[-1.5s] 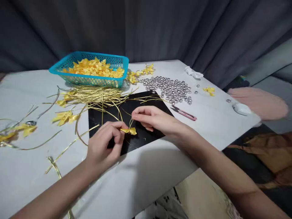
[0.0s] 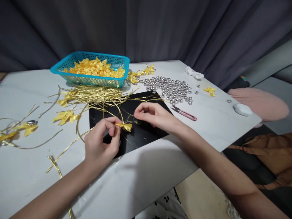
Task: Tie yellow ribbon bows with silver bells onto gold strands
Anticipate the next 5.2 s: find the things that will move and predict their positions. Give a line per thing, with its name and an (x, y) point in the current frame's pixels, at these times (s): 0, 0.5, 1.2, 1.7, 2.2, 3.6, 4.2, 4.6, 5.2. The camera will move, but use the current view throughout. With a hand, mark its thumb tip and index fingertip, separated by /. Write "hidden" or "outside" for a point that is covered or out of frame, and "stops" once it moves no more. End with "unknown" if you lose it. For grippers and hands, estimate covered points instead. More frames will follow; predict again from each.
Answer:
yellow ribbon bow with silver bell: (125, 127) (125, 128) (128, 125) (128, 125) (123, 123) (132, 124) (129, 121) (130, 121) (130, 122)
thin gold strand: (130, 119) (130, 120) (128, 131) (126, 131) (126, 117) (139, 111) (141, 109) (145, 113) (155, 116)
left hand: (117, 128)/(111, 138) (118, 129)/(111, 138) (124, 126)/(126, 121) (130, 122)/(128, 127) (124, 119)/(122, 122) (128, 126)/(129, 128) (125, 124)/(128, 123) (125, 125)/(129, 123) (126, 125)/(130, 128)
right hand: (133, 118)/(136, 119) (132, 121)/(134, 124) (127, 117)/(129, 119) (126, 118)/(127, 120) (127, 118)/(130, 119) (145, 93)/(145, 99) (155, 88)/(156, 87) (157, 90)/(173, 90) (199, 86)/(207, 84)

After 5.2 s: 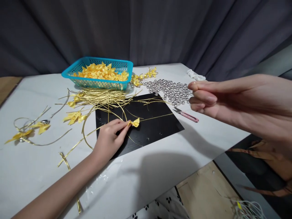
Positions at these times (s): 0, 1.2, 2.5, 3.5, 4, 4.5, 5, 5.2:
yellow ribbon bow with silver bell: (134, 123) (124, 123) (128, 121) (120, 115) (113, 120) (113, 123) (119, 119) (120, 121)
thin gold strand: (157, 117) (130, 135) (146, 116) (138, 112) (137, 122) (140, 118) (140, 114) (140, 114)
left hand: (130, 125)/(133, 128) (132, 126)/(123, 119) (127, 120)/(124, 119) (121, 119)/(120, 118) (113, 123)/(113, 123) (114, 121)/(115, 125) (118, 117)/(127, 115) (124, 119)/(128, 117)
right hand: (198, 89)/(205, 88) (127, 118)/(132, 121) (161, 115)/(165, 119) (154, 109)/(160, 114) (149, 123)/(160, 126) (159, 114)/(170, 115) (151, 110)/(160, 115) (149, 109)/(154, 114)

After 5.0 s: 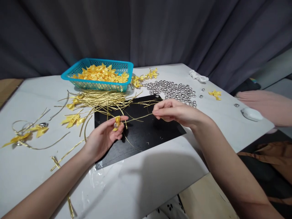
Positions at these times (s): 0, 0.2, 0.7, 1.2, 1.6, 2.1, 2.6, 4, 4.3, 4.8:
yellow ribbon bow with silver bell: (117, 123) (118, 125) (120, 126) (124, 124) (125, 125) (125, 127) (127, 129) (124, 134) (126, 132) (129, 126)
thin gold strand: (139, 118) (139, 118) (131, 144) (130, 140) (130, 140) (134, 136) (138, 136) (142, 121) (140, 120) (128, 141)
left hand: (117, 120)/(126, 118) (122, 123)/(127, 121) (118, 117)/(127, 108) (125, 121)/(130, 116) (126, 128)/(128, 133) (124, 127)/(129, 136) (128, 126)/(130, 128) (128, 134)/(123, 134) (127, 131)/(128, 129) (129, 126)/(128, 117)
right hand: (151, 114)/(160, 119) (149, 113)/(154, 118) (123, 126)/(127, 127) (123, 122)/(126, 126) (124, 124)/(129, 128) (123, 126)/(129, 130) (124, 125)/(130, 131) (151, 108)/(168, 108) (143, 109)/(159, 114) (128, 128)/(133, 128)

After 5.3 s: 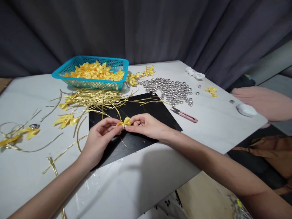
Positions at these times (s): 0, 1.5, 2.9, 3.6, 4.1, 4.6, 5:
yellow ribbon bow with silver bell: (125, 123) (126, 128) (119, 124) (122, 125) (122, 124) (124, 127) (126, 129)
thin gold strand: (123, 140) (124, 141) (142, 123) (138, 116) (138, 114) (127, 141) (126, 143)
left hand: (124, 124)/(120, 123) (128, 129)/(123, 128) (124, 126)/(120, 120) (125, 128)/(121, 125) (124, 128)/(121, 124) (122, 134)/(124, 133) (125, 127)/(124, 124)
right hand: (121, 131)/(129, 131) (127, 128)/(130, 133) (143, 102)/(159, 107) (150, 111)/(164, 117) (147, 109)/(154, 115) (122, 131)/(126, 132) (125, 133)/(128, 133)

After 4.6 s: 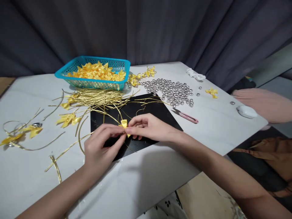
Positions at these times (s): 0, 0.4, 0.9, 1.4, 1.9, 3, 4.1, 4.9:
yellow ribbon bow with silver bell: (125, 127) (128, 129) (127, 125) (127, 125) (125, 125) (124, 124) (124, 126) (128, 133)
thin gold strand: (129, 141) (128, 142) (126, 140) (126, 140) (125, 140) (125, 141) (126, 140) (130, 126)
left hand: (123, 133)/(126, 132) (127, 127)/(126, 124) (126, 126)/(122, 128) (125, 125)/(121, 128) (123, 124)/(119, 127) (127, 127)/(126, 129) (130, 130)/(127, 127) (131, 132)/(129, 130)
right hand: (124, 130)/(128, 132) (126, 133)/(130, 133) (126, 129)/(129, 127) (126, 128)/(129, 129) (123, 133)/(126, 127) (127, 122)/(127, 126) (128, 125)/(131, 129) (128, 121)/(125, 121)

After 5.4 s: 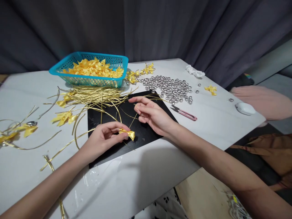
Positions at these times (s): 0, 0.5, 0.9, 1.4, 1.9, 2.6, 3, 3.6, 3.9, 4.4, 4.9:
yellow ribbon bow with silver bell: (128, 134) (127, 134) (127, 135) (128, 140) (128, 141) (128, 134) (124, 125) (122, 120) (122, 120) (123, 124) (124, 122)
thin gold strand: (133, 120) (134, 120) (134, 119) (142, 122) (143, 122) (141, 122) (124, 141) (133, 134) stops
left hand: (131, 134)/(130, 133) (129, 133)/(128, 132) (131, 137)/(130, 133) (132, 142)/(132, 141) (131, 143)/(132, 142) (131, 132)/(130, 132) (125, 123)/(123, 127) (122, 121)/(120, 125) (121, 121)/(118, 123) (123, 123)/(119, 126) (124, 124)/(118, 122)
right hand: (135, 105)/(130, 101) (143, 110)/(132, 111) (140, 104)/(136, 102) (150, 94)/(155, 85) (152, 93)/(163, 87) (143, 103)/(143, 105) (122, 133)/(129, 129) (120, 124)/(124, 127) (120, 123)/(125, 125) (119, 128)/(126, 123) (122, 120)/(127, 124)

